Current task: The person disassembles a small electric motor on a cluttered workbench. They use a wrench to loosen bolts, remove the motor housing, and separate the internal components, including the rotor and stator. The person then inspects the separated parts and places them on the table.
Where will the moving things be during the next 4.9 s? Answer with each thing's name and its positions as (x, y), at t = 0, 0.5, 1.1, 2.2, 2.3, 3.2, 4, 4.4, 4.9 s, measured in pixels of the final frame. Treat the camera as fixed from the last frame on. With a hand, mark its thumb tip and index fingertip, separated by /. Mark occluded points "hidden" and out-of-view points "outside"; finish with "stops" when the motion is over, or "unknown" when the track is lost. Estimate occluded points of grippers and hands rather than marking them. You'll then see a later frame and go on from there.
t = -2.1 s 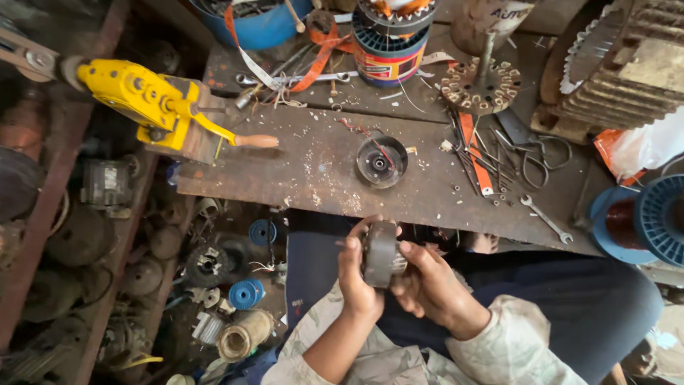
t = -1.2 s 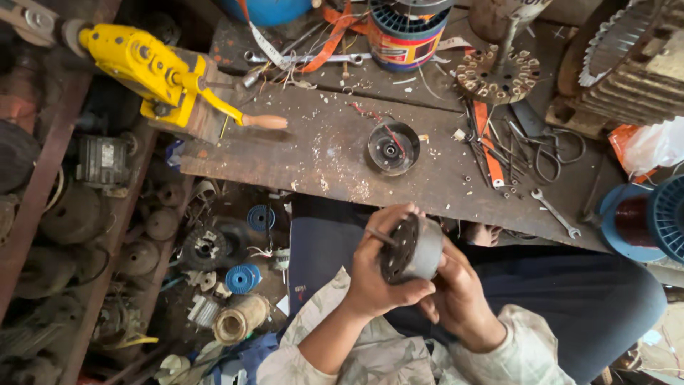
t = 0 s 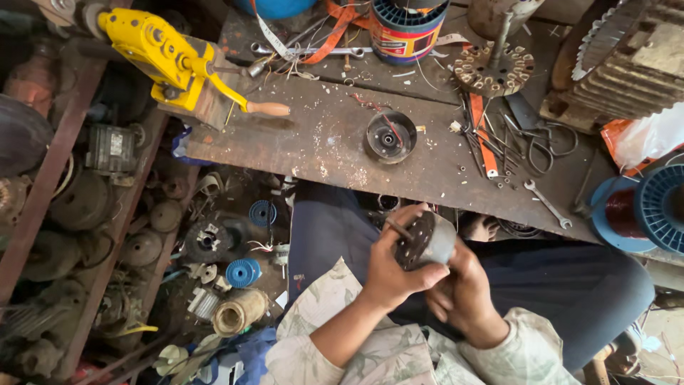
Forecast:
motor rotor with perforated end cover and shaft: (425, 242) (428, 233) (424, 229) (427, 208) (421, 212) (416, 217) (444, 142) (441, 132) (439, 155)
left hand: (442, 271)/(423, 210) (438, 260)/(422, 204) (434, 249)/(422, 206) (459, 256)/(431, 162) (451, 260)/(429, 164) (442, 274)/(422, 171) (285, 189)/(297, 185) (274, 274)/(269, 277) (293, 289)/(291, 286)
right hand: (435, 261)/(442, 236) (428, 262)/(449, 233) (425, 261)/(447, 233) (439, 233)/(445, 191) (445, 217)/(426, 201) (427, 238)/(414, 208) (432, 150)/(463, 128) (427, 147)/(448, 123) (430, 169)/(454, 138)

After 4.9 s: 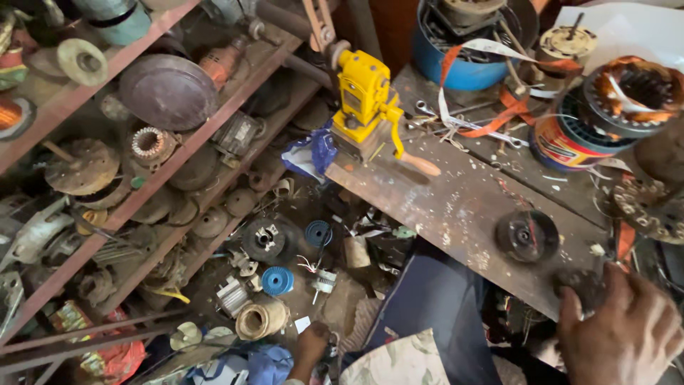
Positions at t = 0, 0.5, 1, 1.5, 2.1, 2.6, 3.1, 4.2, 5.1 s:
motor rotor with perforated end cover and shaft: (582, 287) (605, 282) (635, 272) (563, 223) (556, 222) (552, 224) (554, 225) (567, 226) (547, 229)
round motor housing cup with red wires: (526, 235) (526, 235) (526, 235) (525, 228) (520, 229) (518, 231) (521, 231) (519, 233) (512, 234)
left hand: (331, 326)/(328, 321) (335, 326)/(335, 329) (484, 264)/(471, 217) (532, 265)/(522, 192) (530, 266)/(517, 193) (526, 266)/(514, 191) (531, 266)/(525, 193) (522, 264)/(524, 195) (515, 259)/(526, 198)
right hand: (564, 295)/(611, 280) (585, 279)/(621, 267) (667, 283)/outside (596, 218)/(613, 206) (576, 222)/(590, 209) (542, 223)/(608, 210) (572, 227)/(567, 212) (537, 244)/(591, 196) (515, 239)/(568, 205)

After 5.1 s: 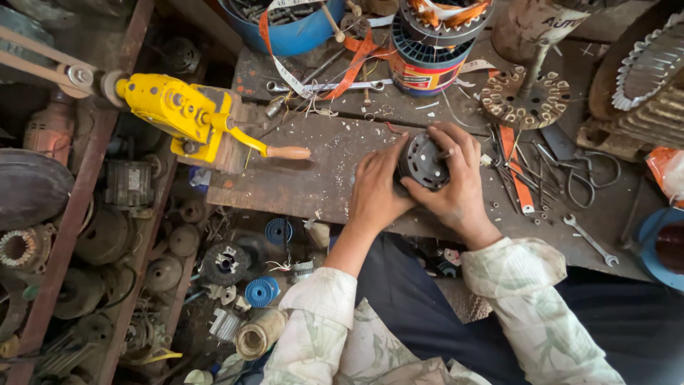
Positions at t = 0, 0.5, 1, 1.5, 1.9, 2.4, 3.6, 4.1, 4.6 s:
motor rotor with perforated end cover and shaft: (427, 160) (431, 159) (432, 159) (430, 159) (432, 158) (433, 160) (470, 169) outside hidden
round motor housing cup with red wires: (406, 174) (409, 173) (410, 174) (408, 174) (408, 175) (408, 175) (446, 172) outside hidden
left hand: (421, 195)/(404, 135) (430, 200)/(405, 136) (431, 200)/(401, 134) (430, 200)/(399, 134) (423, 197)/(398, 135) (420, 196)/(402, 138) (422, 197)/(393, 136) (424, 191)/(401, 144) (426, 188)/(406, 150)
right hand: (408, 181)/(433, 131) (443, 156)/(439, 145) (451, 162)/(457, 130) (422, 170)/(465, 140) (407, 183)/(446, 122) (406, 184)/(446, 126) (435, 191)/(503, 141) outside unknown

